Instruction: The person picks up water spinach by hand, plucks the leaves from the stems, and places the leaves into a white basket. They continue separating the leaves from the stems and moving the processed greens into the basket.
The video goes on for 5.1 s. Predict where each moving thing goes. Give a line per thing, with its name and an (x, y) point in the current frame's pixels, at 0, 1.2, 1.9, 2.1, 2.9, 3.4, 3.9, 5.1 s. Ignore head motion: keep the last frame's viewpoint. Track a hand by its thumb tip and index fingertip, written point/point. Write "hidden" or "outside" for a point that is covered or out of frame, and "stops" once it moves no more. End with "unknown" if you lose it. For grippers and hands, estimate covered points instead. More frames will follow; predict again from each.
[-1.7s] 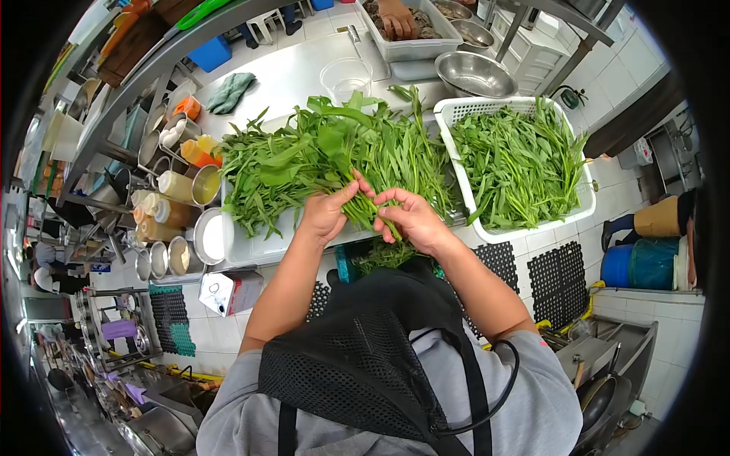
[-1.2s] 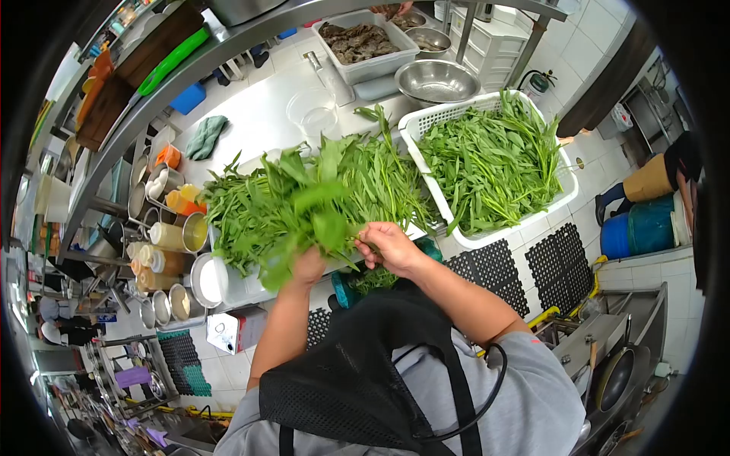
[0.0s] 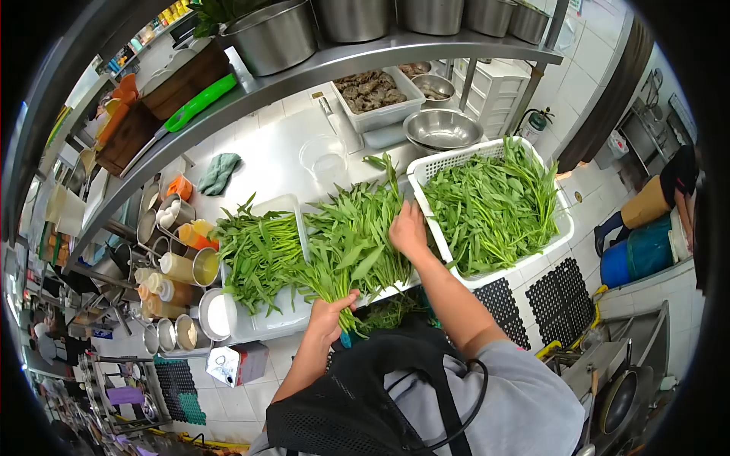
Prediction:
bunch of water spinach: (334, 279) (308, 254) (307, 266) (314, 268) (246, 270) (214, 232) (246, 226) (254, 232)
left hand: (351, 293)/(351, 288) (329, 256)/(324, 254) (333, 274)/(329, 267) (342, 277)/(339, 272) (272, 269)/(275, 267) (238, 216)/(246, 214) (273, 212)/(278, 209) (274, 251)/(257, 227)
right hand: (399, 215)/(404, 205) (366, 290)/(364, 283) (360, 286)/(363, 292) (368, 288)/(369, 291) (402, 323)/(403, 319) (408, 329)/(413, 321) (413, 332)/(418, 325) (408, 330)/(411, 326)

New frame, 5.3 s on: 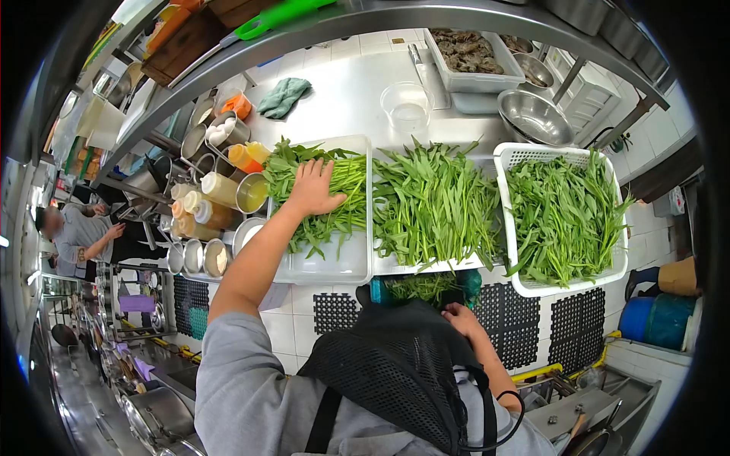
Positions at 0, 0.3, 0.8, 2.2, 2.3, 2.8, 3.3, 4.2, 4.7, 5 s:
bunch of water spinach: hidden hidden hidden hidden hidden (458, 203) (416, 232) (412, 238) (411, 281) (389, 222)
left hand: (339, 197)/(328, 157) (319, 200)/(333, 158) (308, 200)/(346, 177) (349, 181)/(338, 157) (350, 182)/(338, 157) (408, 235)/(405, 228) (424, 243)/(425, 239) (430, 252)/(429, 255) (439, 278)/(440, 276) (405, 250)/(404, 249)
right hand: (444, 310)/(448, 305) (445, 309)/(448, 305) (446, 311)/(451, 306) (468, 253)/(469, 255) (468, 241)/(472, 238) (460, 226)/(460, 226) (434, 273)/(433, 265) (438, 274)/(434, 272) (452, 268)/(447, 273) (446, 299)/(445, 293)

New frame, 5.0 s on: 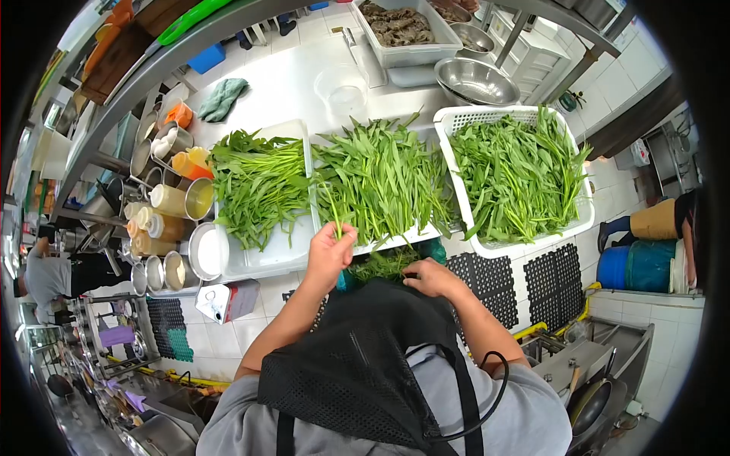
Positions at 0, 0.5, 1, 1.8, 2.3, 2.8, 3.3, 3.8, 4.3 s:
bunch of water spinach: (331, 203) (317, 210) (312, 208) (319, 217) (323, 214) (353, 196) (375, 186) (379, 195) (369, 204)
water spinach stalk: hidden (377, 198) (384, 181) (389, 197) (394, 195) (415, 184) (399, 198) hidden hidden
left hand: (352, 228)/(351, 228) (335, 225)/(342, 229) (334, 234)/(335, 227) (353, 230)/(353, 232) (356, 228)/(359, 230) (378, 214)/(380, 209) (388, 200)/(386, 203) (385, 206)/(381, 213) (378, 212)/(378, 221)
right hand: (407, 273)/(405, 268) (370, 220)/(382, 214) (403, 189)/(406, 188) (399, 211)/(405, 207) (401, 205)/(401, 210) (426, 197)/(424, 199) (404, 222)/(410, 218) (393, 224)/(397, 223) (394, 231)/(396, 236)

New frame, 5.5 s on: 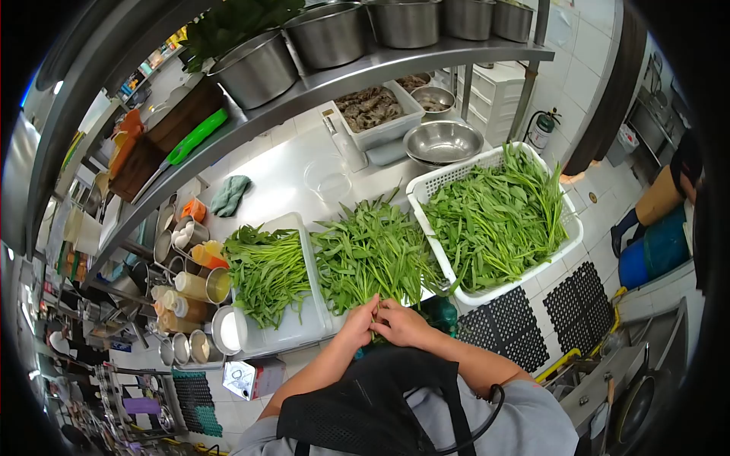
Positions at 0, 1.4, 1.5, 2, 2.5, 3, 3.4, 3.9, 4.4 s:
bunch of water spinach: (371, 285) (297, 227) (316, 237) (343, 273) (348, 280) (336, 278) (339, 276) (341, 278) (350, 286)
water spinach stalk: hidden (384, 287) (382, 285) (386, 259) (387, 266) (393, 254) (388, 245) hidden hidden
left hand: (375, 291)/(380, 304) (310, 261)/(319, 284) (329, 260)/(341, 272) (349, 277)/(357, 291) (358, 279)/(366, 285) (345, 272)/(355, 287) (347, 267)/(366, 263) (349, 270)/(368, 270) (357, 281)/(370, 287)
right hand: (374, 323)/(381, 317) (392, 292)/(395, 290) (388, 291)/(391, 290) (389, 279)/(388, 262) (395, 280)/(393, 275) (395, 266)/(394, 262) (392, 261)/(392, 256) (366, 301)/(364, 296) (368, 318)/(370, 311)

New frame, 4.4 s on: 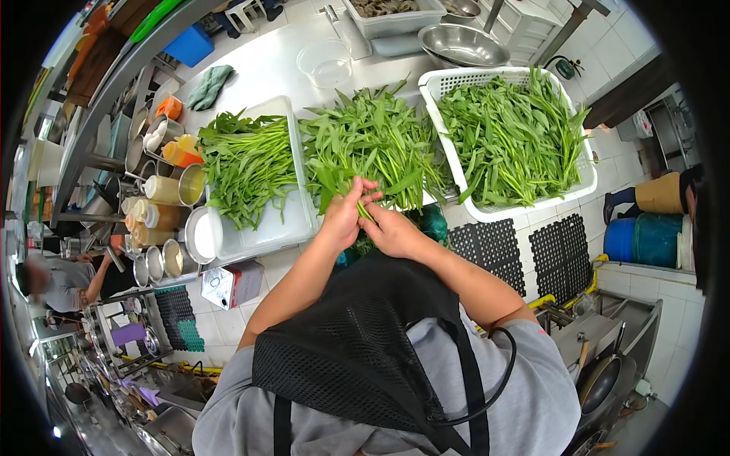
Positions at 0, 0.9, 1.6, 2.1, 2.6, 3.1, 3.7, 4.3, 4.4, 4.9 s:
bunch of water spinach: (344, 180) (316, 177) (326, 170) (328, 169) (298, 164) (306, 160) (322, 183) (322, 177) (321, 176) (328, 173)
water spinach stalk: hidden (391, 161) (379, 150) (375, 138) hidden hidden hidden hidden hidden hidden
water spinach stalk: hidden hidden hidden hidden hidden hidden hidden (396, 141) (405, 123) hidden
left hand: (355, 174)/(368, 183) (334, 174)/(348, 189) (340, 172)/(360, 179) (345, 172)/(364, 179) (336, 157)/(353, 159) (344, 163)/(354, 169) (350, 188)/(360, 192) (349, 186)/(357, 196) (346, 184)/(355, 194) (364, 180)/(370, 178)
right hand: (363, 220)/(366, 211) (396, 187)/(400, 179) (395, 178)/(403, 171) (396, 163)/(401, 162) (372, 188)/(377, 176) (367, 192)/(365, 189) (399, 227)/(398, 217) (408, 181)/(413, 183) (412, 174)/(412, 177) (376, 204)/(383, 204)

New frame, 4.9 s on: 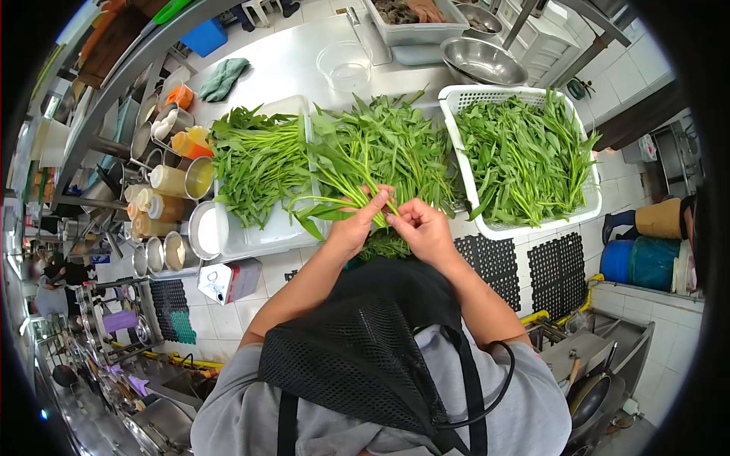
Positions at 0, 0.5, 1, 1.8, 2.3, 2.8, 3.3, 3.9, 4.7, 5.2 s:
bunch of water spinach: (346, 180) (337, 185) (309, 182) (324, 171) (329, 179) (332, 187) (326, 183) (328, 182) (328, 192) (338, 187)
water spinach stalk: hidden hidden hidden hidden hidden (409, 188) (426, 178) (426, 210) hidden hidden
water spinach stalk: hidden hidden hidden hidden hidden hidden hidden hidden (413, 160) (390, 173)
left hand: (383, 191)/(388, 189) (359, 197)/(367, 199) (331, 190)/(343, 199) (354, 183)/(356, 183) (354, 194)/(362, 197) (354, 201)/(360, 204) (352, 205)/(353, 203) (354, 204)/(354, 202) (353, 209)/(352, 209) (367, 203)/(367, 201)
right hand: (392, 215)/(398, 215) (402, 211)/(408, 212) (417, 172)/(420, 170) (377, 214)/(375, 214) (404, 221)/(399, 222) (401, 208)/(412, 212) (416, 206)/(416, 207) (425, 236)/(425, 229) (416, 178)/(422, 176) (390, 188)/(389, 186)

